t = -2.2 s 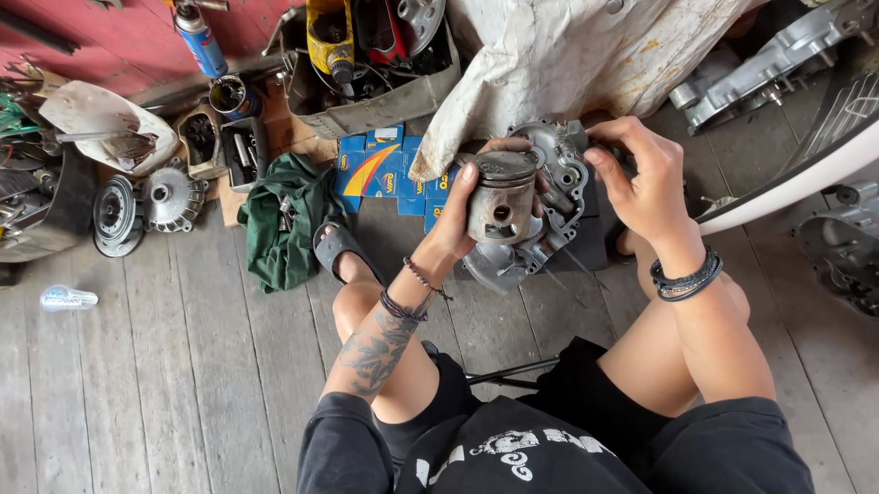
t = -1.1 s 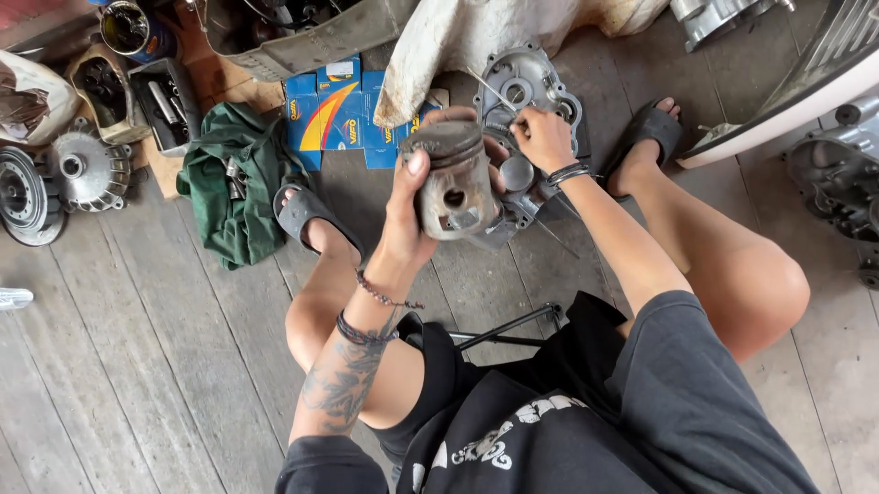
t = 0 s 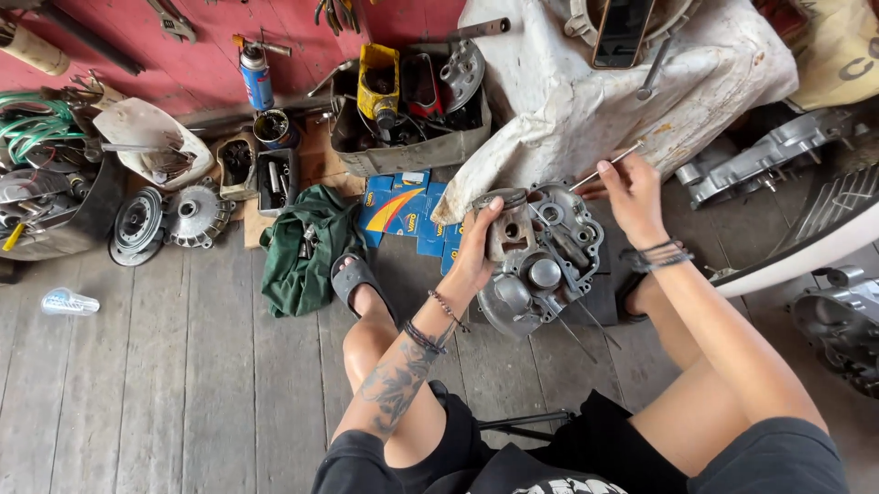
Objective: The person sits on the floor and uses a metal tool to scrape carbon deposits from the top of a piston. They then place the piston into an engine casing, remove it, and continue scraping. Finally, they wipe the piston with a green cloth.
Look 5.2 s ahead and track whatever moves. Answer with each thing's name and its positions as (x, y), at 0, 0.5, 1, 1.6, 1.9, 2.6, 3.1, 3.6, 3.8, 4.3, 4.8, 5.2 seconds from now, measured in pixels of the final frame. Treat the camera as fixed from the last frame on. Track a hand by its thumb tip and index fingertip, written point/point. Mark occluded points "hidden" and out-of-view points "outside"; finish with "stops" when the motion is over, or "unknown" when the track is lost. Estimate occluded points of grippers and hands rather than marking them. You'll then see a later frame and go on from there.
worn metal piston: (508, 225) (514, 248) (530, 254) (534, 252) (532, 254) (532, 259) (535, 261) (538, 262) (537, 261) (540, 255) stops
long steel nail: (606, 166) (602, 213) (624, 234) (630, 250) (615, 244) (611, 229) (623, 236) (584, 235) (613, 242) (639, 253) (635, 266) (631, 249)
left hand: (497, 201)/(520, 197) (491, 230)/(531, 199) (484, 237)/(537, 203) (495, 231)/(534, 211) (492, 226)/(528, 213) (480, 224)/(531, 218) (480, 221)/(540, 217) (489, 219)/(544, 220) (490, 217)/(544, 218) (495, 224)/(542, 219) stops
right hand: (608, 165)/(604, 162) (630, 207)/(587, 215) (639, 236)/(602, 230) (637, 250)/(624, 230) (615, 239)/(581, 232) (614, 226)/(581, 237) (632, 234)/(599, 231) (587, 233)/(556, 243) (625, 242)/(587, 243) (635, 248)/(614, 249) (634, 275)/(596, 269) (639, 256)/(597, 257)

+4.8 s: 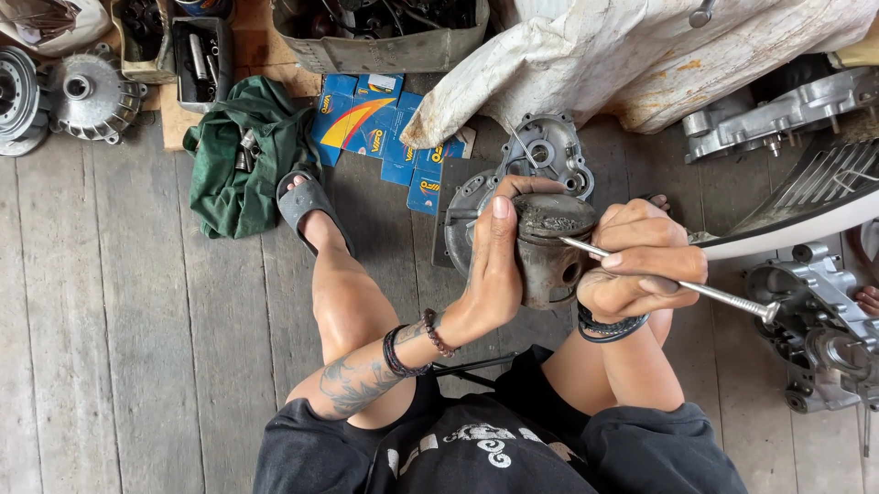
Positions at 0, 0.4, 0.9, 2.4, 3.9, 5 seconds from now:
worn metal piston: (552, 250) (551, 244) (548, 244) (555, 236) (522, 237) (517, 242)
long steel nail: (668, 277) (667, 254) (637, 244) (653, 294) (665, 238) (636, 192)
left hand: (492, 198)/(560, 189) (489, 196)/(554, 185) (500, 182)/(566, 189) (511, 201)/(545, 180) (447, 173)/(548, 197) (455, 187)/(549, 203)
right hand: (668, 294)/(611, 266) (680, 270)/(615, 251) (627, 255)/(586, 229) (634, 292)/(607, 265) (664, 233)/(622, 229) (656, 182)/(601, 206)

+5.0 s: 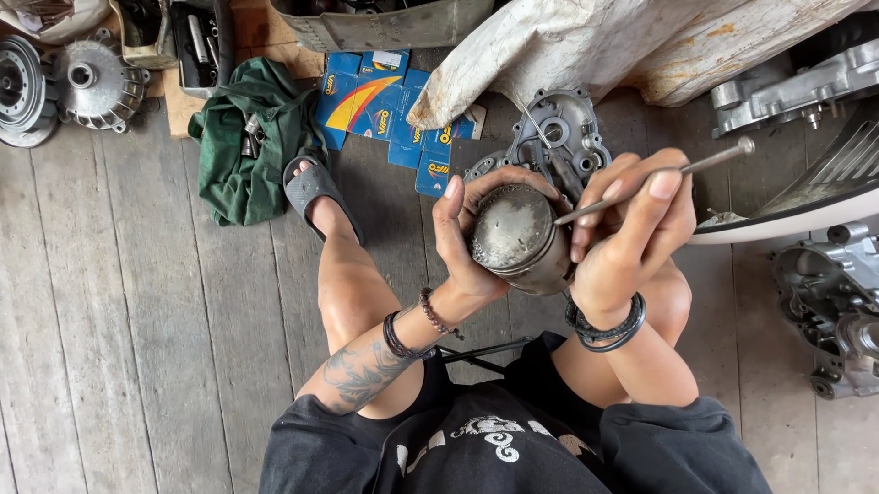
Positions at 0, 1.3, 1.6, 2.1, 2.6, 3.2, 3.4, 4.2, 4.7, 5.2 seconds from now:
worn metal piston: (521, 237) (518, 235) (523, 239) (522, 238) (522, 239) (526, 239) (528, 229) (546, 213) (553, 223) (552, 219)
long steel nail: (652, 184) (642, 185) (657, 189) (653, 184) (647, 202) (633, 219) (621, 220) (659, 180) (676, 192) (650, 215)
left hand: (453, 180)/(556, 194) (457, 167)/(549, 193) (479, 191)/(555, 196) (482, 196)/(535, 199) (476, 171)/(528, 195) (492, 157)/(533, 192) (491, 151)/(536, 184) (501, 145)/(548, 147) (515, 178)/(544, 147) (512, 173)/(535, 153)
right hand: (676, 174)/(613, 199) (660, 173)/(599, 205) (679, 177)/(614, 207) (675, 173)/(609, 201) (661, 197)/(599, 221) (629, 219)/(577, 222) (603, 225)/(562, 211) (668, 177)/(603, 182) (689, 188)/(622, 192) (639, 221)/(592, 194)

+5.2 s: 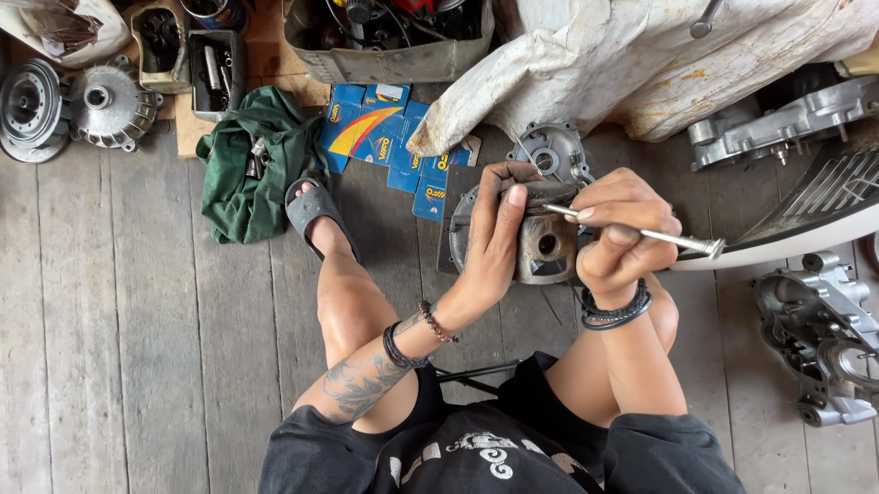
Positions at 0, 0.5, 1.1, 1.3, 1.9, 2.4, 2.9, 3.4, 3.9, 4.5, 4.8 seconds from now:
worn metal piston: (545, 233) (536, 232) (540, 229) (541, 229) (532, 232) (536, 231) (531, 231) (496, 191) (498, 186) (516, 192) (516, 195)
long steel nail: (632, 228) (635, 246) (634, 228) (630, 217) (635, 231) (642, 215) (634, 218) (678, 154) (653, 177) (700, 168) (723, 188)
left hand: (509, 191)/(530, 174) (510, 180)/(550, 164) (507, 187)/(541, 163) (503, 186)/(539, 162) (508, 184)/(541, 162) (493, 185)/(540, 161) (491, 193)/(526, 163) (444, 149)/(502, 145) (513, 221)/(501, 150) (523, 220)/(522, 158) (534, 213)/(522, 134)
right hand: (622, 232)/(581, 211) (634, 258)/(595, 225) (639, 235)/(593, 213) (637, 223)/(586, 210) (645, 233)/(594, 220) (658, 212)/(601, 214) (639, 215)/(585, 216) (724, 149)/(675, 154) (632, 165)/(591, 184) (729, 175)/(657, 160) (725, 184)/(661, 168)

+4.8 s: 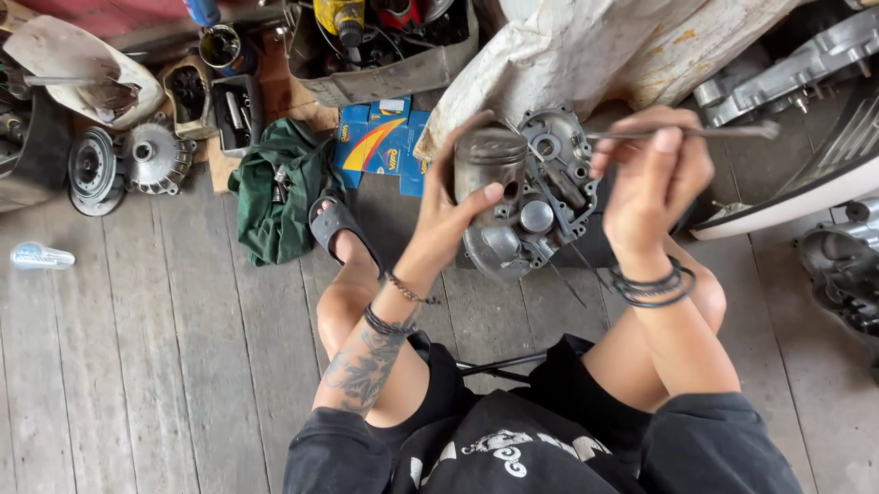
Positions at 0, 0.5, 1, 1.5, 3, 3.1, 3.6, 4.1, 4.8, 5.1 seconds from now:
worn metal piston: (489, 172) (503, 220) (495, 228) (501, 226) (499, 208) (500, 208) (502, 211) (499, 207) (507, 206) (510, 210)
long steel nail: (681, 133) (627, 212) (622, 219) (607, 195) (598, 186) (593, 185) (583, 182) (590, 189) (584, 211) (612, 206)
left hand: (504, 184)/(488, 116) (460, 186)/(551, 152) (456, 199)/(553, 163) (459, 199)/(537, 170) (473, 180)/(511, 152) (473, 179)/(512, 155) (483, 163)/(526, 161) (476, 169)/(506, 152) (487, 167)/(508, 151) (486, 171)/(520, 154)
right hand: (679, 128)/(623, 125) (615, 210)/(583, 214) (605, 214)/(581, 216) (594, 196)/(559, 207) (585, 182)/(548, 199) (579, 183)/(544, 199) (573, 177)/(537, 184) (574, 182)/(542, 193) (555, 207)/(533, 200) (599, 198)/(565, 202)

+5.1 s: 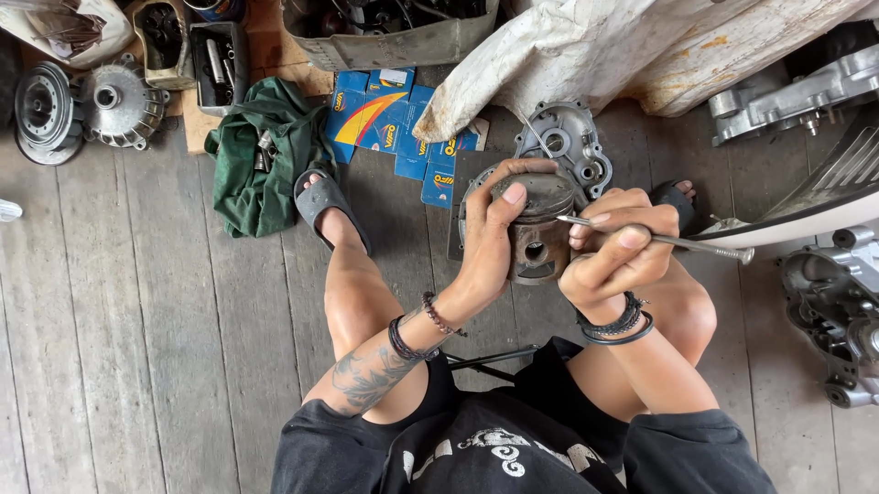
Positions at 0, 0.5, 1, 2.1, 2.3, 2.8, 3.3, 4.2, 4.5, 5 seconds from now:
worn metal piston: (538, 226) (547, 228) (542, 220) (502, 178) (464, 157) (476, 193) (474, 210) (424, 198) (309, 172) (187, 152)
long steel nail: (654, 237) (659, 217) (633, 246) (691, 154) (733, 139) (614, 178) (557, 216) hidden hidden hidden
left hand: (518, 181)/(555, 164) (518, 183)/(558, 169) (506, 187)/(533, 159) (499, 201)/(517, 143) (455, 171)/(458, 160) (494, 222)/(475, 164) (501, 219)/(472, 191) (446, 220)/(421, 182) (336, 193)/(308, 146) (212, 166)/(169, 135)
right hand: (643, 228)/(599, 224) (648, 210)/(595, 219) (601, 239)/(572, 222) (690, 160)/(680, 166) (726, 155)/(708, 138) (621, 195)/(616, 190) (559, 216)/(558, 212) (518, 185)/(514, 208) (460, 170)/(448, 188) (274, 173)/(273, 164)

